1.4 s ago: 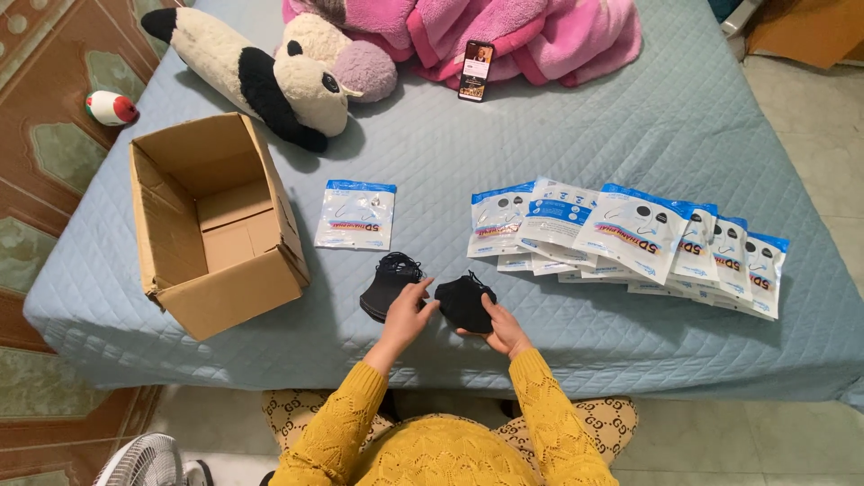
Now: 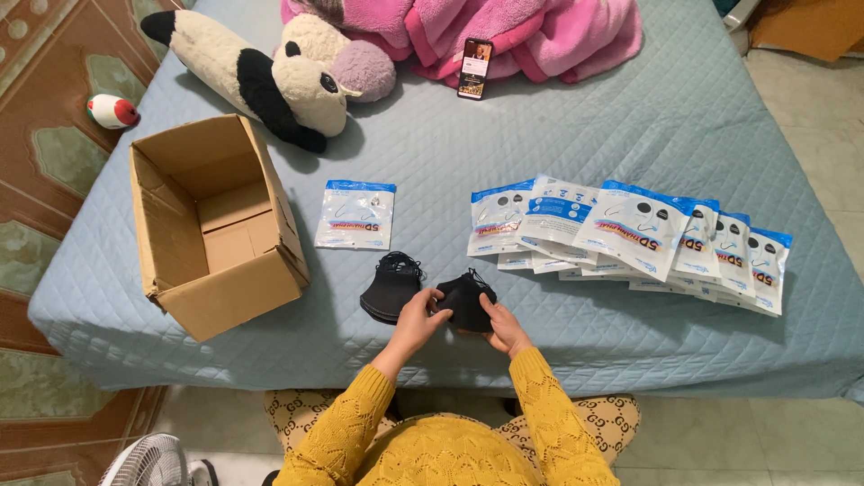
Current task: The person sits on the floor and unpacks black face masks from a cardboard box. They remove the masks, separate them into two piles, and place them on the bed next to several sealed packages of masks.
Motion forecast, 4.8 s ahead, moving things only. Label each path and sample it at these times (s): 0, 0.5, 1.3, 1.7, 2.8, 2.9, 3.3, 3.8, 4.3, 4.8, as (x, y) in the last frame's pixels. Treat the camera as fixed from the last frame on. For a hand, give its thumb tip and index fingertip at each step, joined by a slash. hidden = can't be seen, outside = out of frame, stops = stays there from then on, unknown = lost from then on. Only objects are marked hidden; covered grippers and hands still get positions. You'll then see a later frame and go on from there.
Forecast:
black face mask: hidden (458, 302) (386, 292) (386, 292) (386, 292) (386, 292) (386, 292) (386, 292) hidden hidden
black face mask: hidden hidden hidden hidden hidden hidden hidden (450, 300) (393, 261) (388, 289)
left hand: (448, 312)/(441, 296) (428, 304)/(431, 291) (365, 301)/(365, 290) (366, 302)/(367, 291) (437, 307)/(433, 285) (433, 305)/(430, 284) (436, 307)/(436, 287) (422, 298)/(425, 290) (362, 274)/(362, 268) (362, 300)/(363, 291)

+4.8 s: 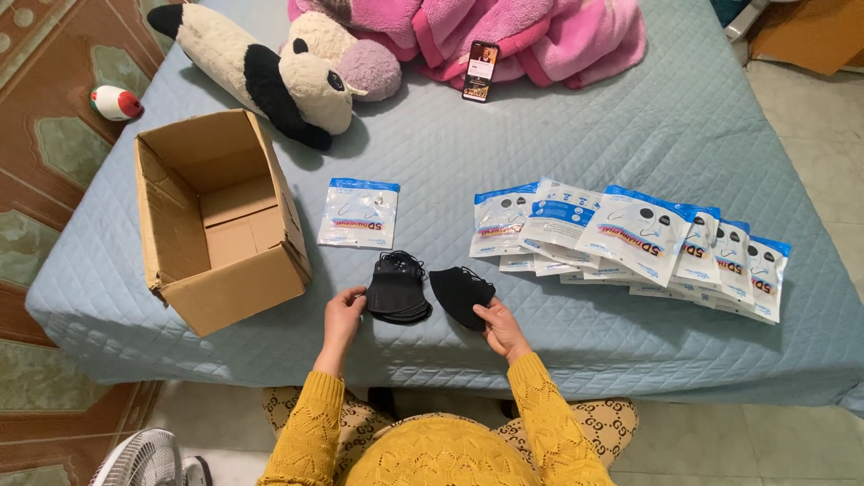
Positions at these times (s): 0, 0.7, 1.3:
black face mask: hidden (450, 303) (393, 281)
left hand: (364, 299)/(365, 290) (423, 297)/(426, 291) (370, 288)/(369, 279)

